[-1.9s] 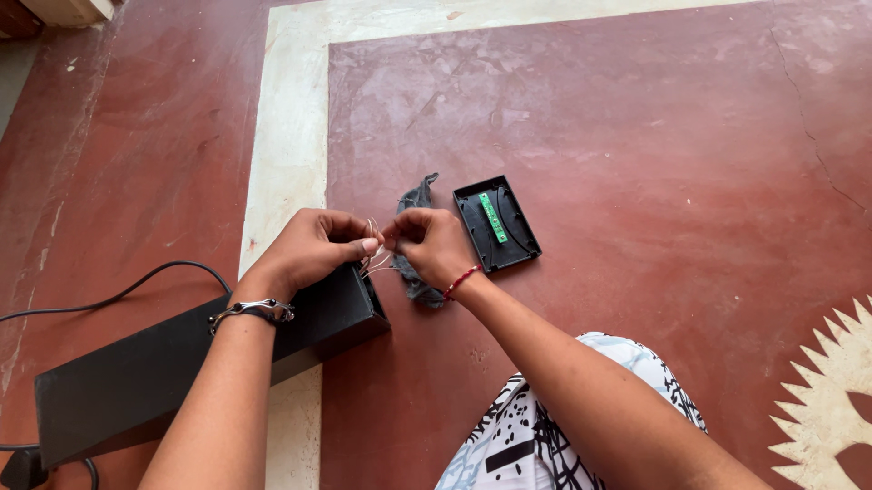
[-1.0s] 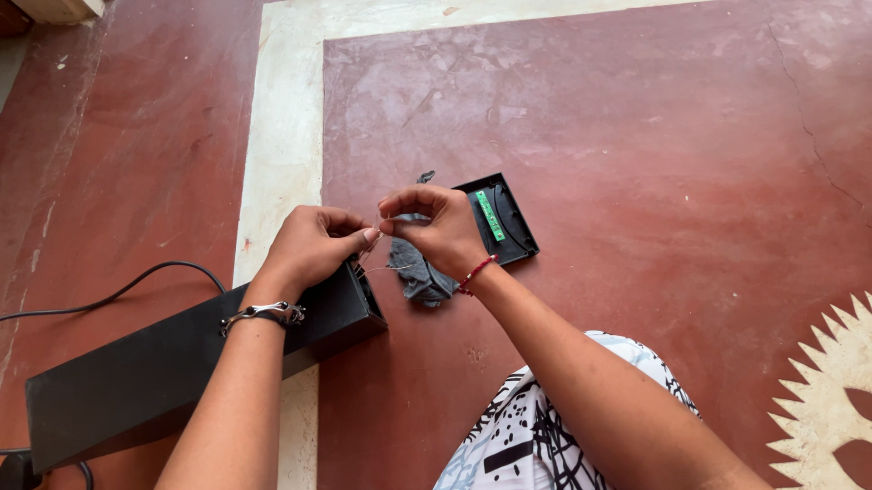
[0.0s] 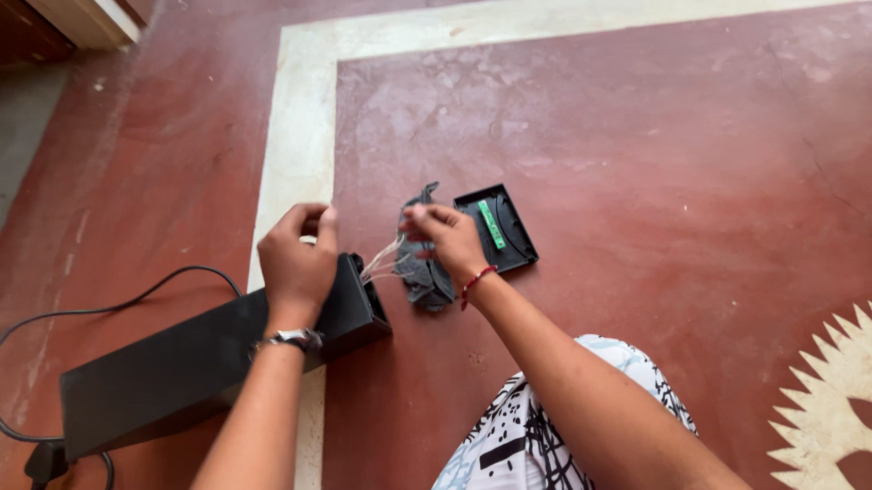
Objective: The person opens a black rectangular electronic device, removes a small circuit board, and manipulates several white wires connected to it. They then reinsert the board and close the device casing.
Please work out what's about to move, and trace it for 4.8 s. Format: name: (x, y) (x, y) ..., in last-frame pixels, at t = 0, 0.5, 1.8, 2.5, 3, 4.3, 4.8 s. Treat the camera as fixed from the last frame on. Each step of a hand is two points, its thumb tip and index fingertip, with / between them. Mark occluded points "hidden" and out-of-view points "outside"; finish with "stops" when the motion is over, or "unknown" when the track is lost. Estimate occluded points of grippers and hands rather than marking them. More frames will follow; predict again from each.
black rectangular electronic device: (225, 357) (225, 357) (231, 370) (230, 363) (231, 334) (229, 333) (237, 338)
bundle of white wires: (384, 259) (372, 268) (354, 217) stops
black power cord with plug: (68, 313) (68, 313) outside outside outside stops
left hand: (328, 213)/(325, 212) (330, 313)/(316, 279) outside (144, 456)/(150, 439) (206, 387)/(141, 362) (228, 410)/(178, 315) (229, 411)/(177, 320)
right hand: (414, 207)/(402, 213) (395, 272)/(392, 253) (295, 381)/(207, 375) (283, 355)/(213, 368) (286, 341)/(221, 343) (282, 378)/(223, 332) (321, 367)/(223, 329)

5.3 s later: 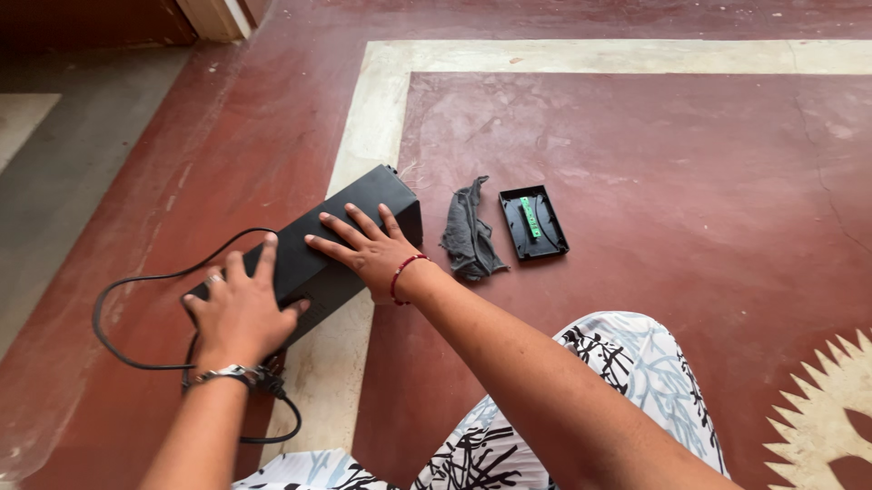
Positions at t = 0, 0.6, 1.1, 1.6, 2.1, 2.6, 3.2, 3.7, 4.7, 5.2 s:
black rectangular electronic device: (302, 265) (297, 284) (297, 284) (297, 284) (297, 284) (297, 284) (297, 284) (297, 284) (309, 289) (293, 297)
black cover with green circuit board: (533, 223) (533, 223) (531, 214) (495, 197) (450, 210) (463, 221) (448, 238) stops
grey cloth: (469, 233) (469, 233) (468, 227) (452, 237) (441, 257) (429, 317) stops
left hand: (305, 307)/(269, 237) (380, 286)/(377, 244) (483, 283)/(491, 269) (470, 283)/(468, 268) (461, 288)/(455, 261) (410, 342)/(427, 282) (222, 386)/(250, 296) (276, 354)/(289, 289) (304, 312)/(290, 287) (298, 359)/(297, 289)
right hand: (387, 281)/(308, 239) (415, 295)/(382, 283) (505, 250)/(506, 229) (490, 266)/(472, 251) (462, 262)/(447, 250) (456, 287)/(431, 283) (440, 326)/(405, 313) (439, 301)/(404, 289) (359, 299)/(281, 241) (362, 290)/(284, 238)

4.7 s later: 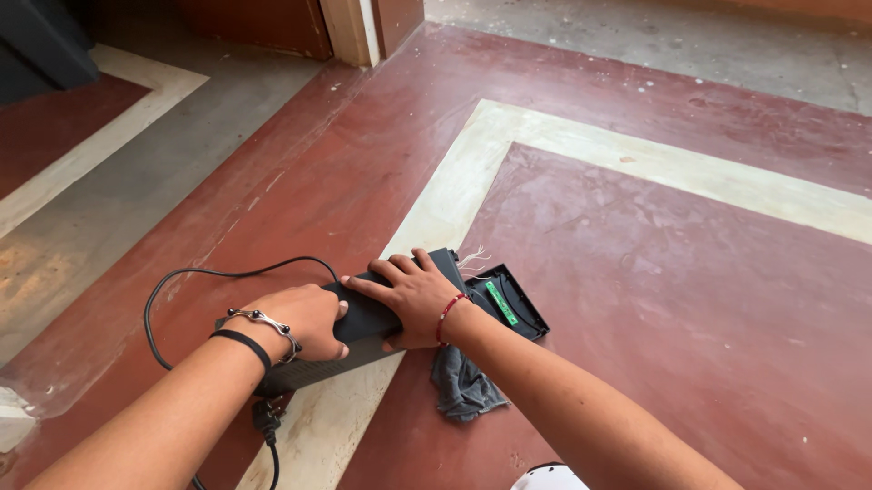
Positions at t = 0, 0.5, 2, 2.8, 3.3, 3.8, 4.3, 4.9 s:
black rectangular electronic device: (357, 316) (340, 318) (332, 326) stops
left hand: (336, 353)/(335, 319) (313, 398)/(340, 325) (361, 470)/(375, 363) outside/(382, 471) outside/(460, 400) (394, 469)/(461, 359) (380, 465)/(413, 341) (400, 378)/(421, 300)
right hand: (392, 352)/(341, 278) (397, 344)/(345, 275) (425, 399)/(378, 310) outside outside/(465, 422) (513, 400)/(479, 334) (464, 385)/(427, 334) (456, 324)/(445, 296)

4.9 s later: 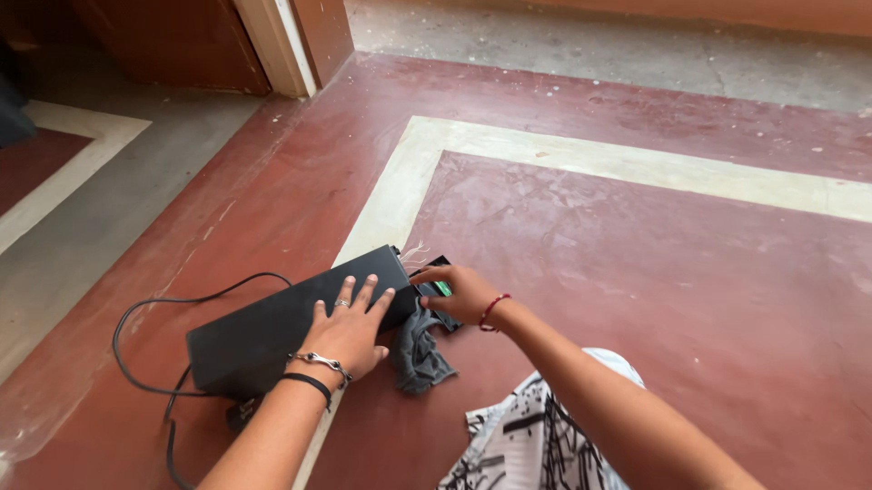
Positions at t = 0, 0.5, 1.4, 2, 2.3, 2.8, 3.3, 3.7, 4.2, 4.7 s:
bundle of white wires: (413, 256) (413, 256) (438, 280) (436, 279) (438, 277) (435, 280) (436, 278) (433, 275) (436, 278) (431, 282)
left hand: (384, 355)/(391, 287) (423, 290)/(401, 233) (410, 252)/(406, 268) stops
right hand: (424, 305)/(412, 283) (436, 309)/(424, 288) (429, 282)/(434, 280) (482, 249)/(491, 244) (431, 280)/(430, 266) (496, 224)/(488, 227) (423, 288)/(422, 282) (434, 274)/(433, 266) (473, 242)/(475, 234) (423, 288)/(418, 282)

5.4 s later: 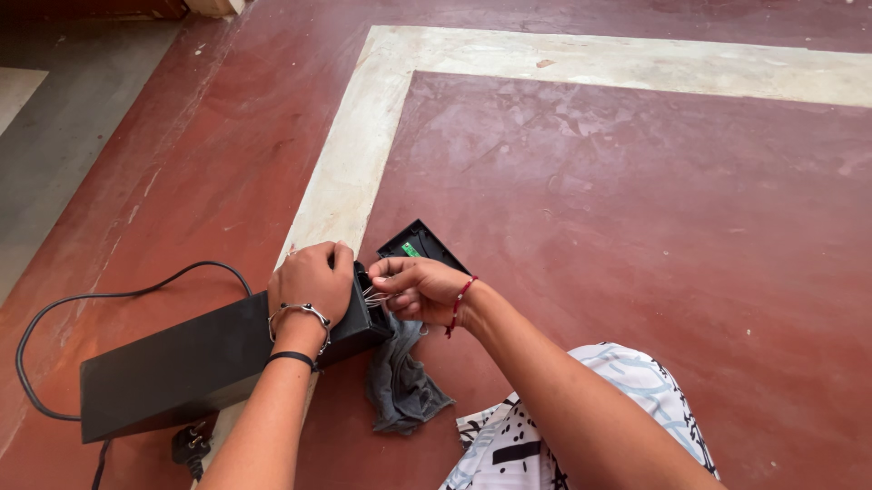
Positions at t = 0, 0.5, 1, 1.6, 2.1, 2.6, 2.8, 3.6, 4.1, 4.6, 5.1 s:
black rectangular electronic device: (232, 357) (232, 359) (233, 357) (231, 358) (222, 357) (216, 380) (195, 403) (263, 349) (263, 349) (248, 358) (188, 404)
bundle of white wires: (380, 295) (383, 277) (387, 278) (381, 277) (353, 292) stops
left hand: (341, 242)/(342, 260) (341, 245)/(341, 263) (338, 243)/(338, 258) (343, 243)/(340, 260) (334, 265)/(319, 271) (286, 299)/(257, 317) (251, 319)/(226, 339) outside outside outside outside
right hand: (377, 281)/(376, 278) (404, 242)/(408, 246) (416, 237)/(409, 239) (401, 265)/(395, 263) (347, 360)/(329, 253) (342, 366)/(307, 260) (339, 373)/(290, 257) outside outside outside outside

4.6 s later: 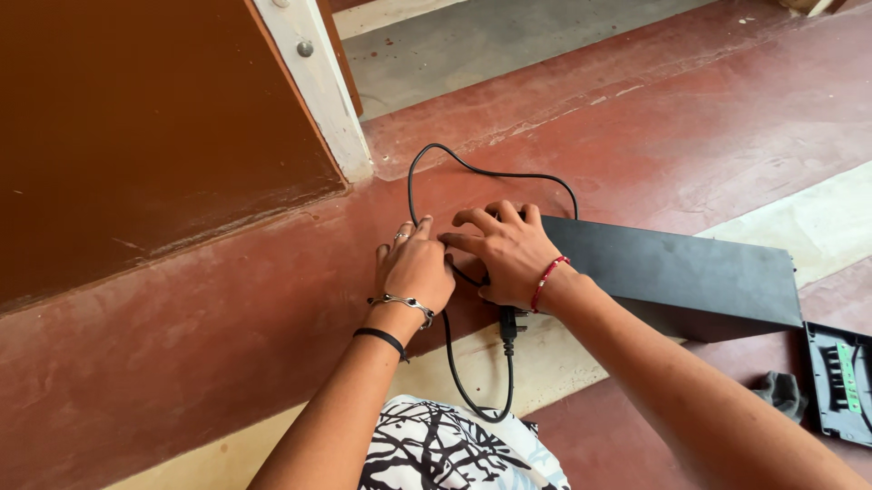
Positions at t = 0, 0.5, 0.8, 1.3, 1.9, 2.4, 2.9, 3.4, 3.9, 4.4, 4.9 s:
black rectangular electronic device: (643, 279) (580, 268) (535, 266) (525, 272) (527, 274) (525, 271) (527, 272) (538, 272) (563, 259) (577, 250) (577, 250)
black power cord with plug: (411, 170) (411, 170) (411, 170) (411, 170) (411, 170) (411, 170) (411, 170) (411, 170) (411, 170) (350, 191) (360, 223)
left hand: (444, 266)/(439, 253) (420, 274)/(383, 224) (377, 257)/(339, 221) (415, 256)/(389, 199) (480, 291)/(444, 214) (479, 281)/(443, 212) (476, 275)/(447, 213) (483, 278)/(454, 212) (465, 270)/(457, 219) (354, 286)/(352, 283) (342, 295)/(356, 301)
right hand: (483, 282)/(447, 242) (436, 290)/(399, 240) (388, 292)/(353, 231) (418, 296)/(388, 209) (457, 309)/(438, 225) (461, 303)/(444, 225) (466, 295)/(446, 227) (478, 297)/(453, 224) (459, 294)/(458, 197) (374, 280)/(367, 258) (353, 323)/(319, 285)

